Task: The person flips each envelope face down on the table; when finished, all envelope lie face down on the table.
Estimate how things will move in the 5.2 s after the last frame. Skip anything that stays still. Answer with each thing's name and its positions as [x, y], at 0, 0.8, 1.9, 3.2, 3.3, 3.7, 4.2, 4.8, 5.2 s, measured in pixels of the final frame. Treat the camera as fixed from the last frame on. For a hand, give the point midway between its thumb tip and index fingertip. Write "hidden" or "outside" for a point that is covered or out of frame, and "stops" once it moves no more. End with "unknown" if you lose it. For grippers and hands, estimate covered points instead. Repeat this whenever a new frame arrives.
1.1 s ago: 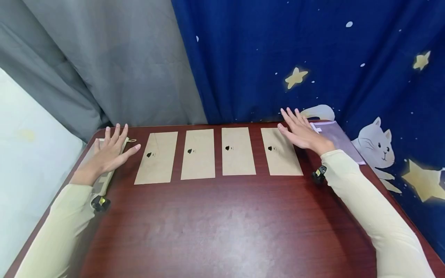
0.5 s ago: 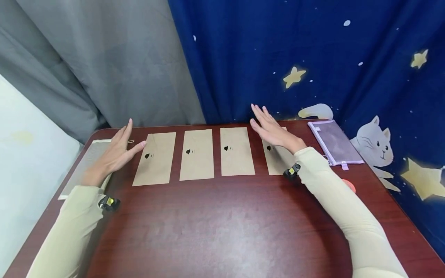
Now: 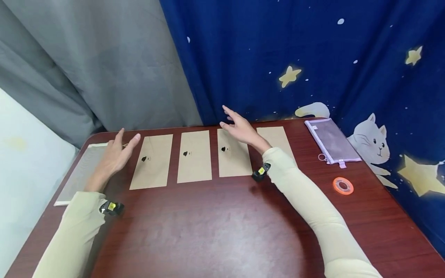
brown paper envelope: [153, 161] [153, 161] [153, 161] [153, 155] [153, 155] [152, 155] [152, 153] [146, 144] [144, 139]
left hand: [124, 132] [128, 137] [131, 143] [131, 143] [131, 145] [130, 149] [130, 144] [128, 137] [131, 134]
right hand: [218, 114] [185, 136] [168, 146] [164, 148] [164, 149] [164, 151] [164, 151] [125, 149] [131, 149]

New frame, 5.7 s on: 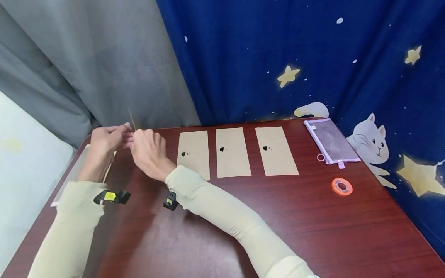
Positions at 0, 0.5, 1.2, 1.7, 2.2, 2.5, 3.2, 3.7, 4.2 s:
brown paper envelope: [136, 137] [141, 134] [144, 145] [146, 152] [147, 158] [149, 160] [149, 160] [153, 160] [153, 160]
right hand: [130, 146] [135, 144] [152, 142] [156, 147] [162, 156] [165, 154] [161, 154] [186, 134] [209, 138]

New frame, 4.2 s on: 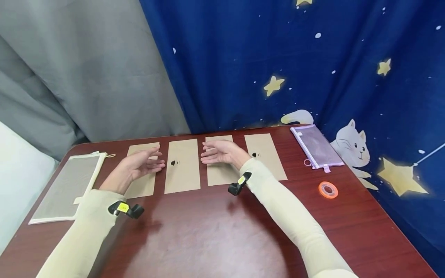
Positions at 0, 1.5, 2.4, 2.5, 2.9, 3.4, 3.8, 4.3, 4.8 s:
brown paper envelope: [183, 165] [183, 160] [180, 156] [178, 156] [179, 150] [175, 141] [176, 135] [181, 142] [183, 147]
left hand: [156, 150] [161, 156] [159, 148] [161, 148] [164, 144] [163, 132] [164, 143] [170, 150] [163, 156]
right hand: [199, 146] [194, 153] [189, 150] [185, 147] [162, 155] [168, 145] [172, 138] [180, 139] [187, 142]

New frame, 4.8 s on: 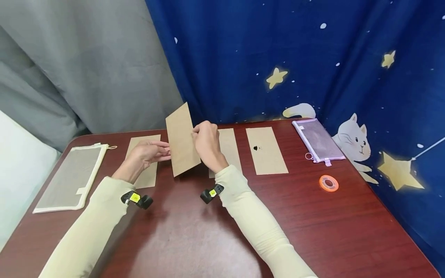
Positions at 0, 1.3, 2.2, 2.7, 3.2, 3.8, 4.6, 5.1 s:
brown paper envelope: [184, 140] [183, 154] stops
left hand: [164, 148] [164, 154] [165, 153] [189, 141] [200, 140] [201, 141] [201, 142] [206, 139]
right hand: [188, 135] [198, 148] [196, 147] [207, 140] [237, 143] stops

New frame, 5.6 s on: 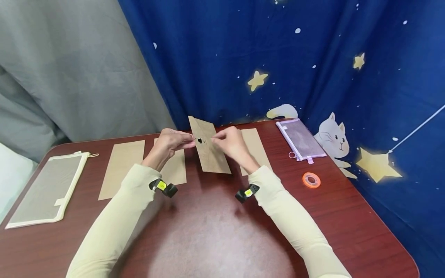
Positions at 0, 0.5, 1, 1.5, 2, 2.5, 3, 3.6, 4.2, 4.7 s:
brown paper envelope: [209, 145] [206, 140] [208, 134] [210, 135] [211, 137] [212, 143] [212, 151] stops
left hand: [190, 138] [192, 134] [196, 136] [202, 145] [197, 149] [193, 148] [194, 154] [194, 157] [195, 156] [210, 143]
right hand: [208, 140] [197, 145] [204, 138] [209, 136] [215, 133] [223, 138] [223, 149] [223, 153] [223, 150] [235, 137]

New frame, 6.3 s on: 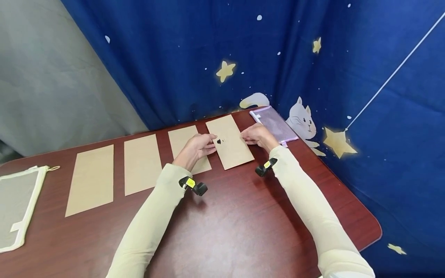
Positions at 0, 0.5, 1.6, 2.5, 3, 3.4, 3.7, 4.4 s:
brown paper envelope: [229, 142] [231, 139] [228, 134] [223, 129] [224, 123] [223, 124] [224, 123] [230, 126]
left hand: [206, 136] [210, 138] [211, 130] [211, 122] [219, 134] [219, 136] [217, 136] [213, 136]
right hand: [237, 136] [240, 134] [233, 130] [221, 127] [221, 124] [223, 122] [229, 120] [240, 117]

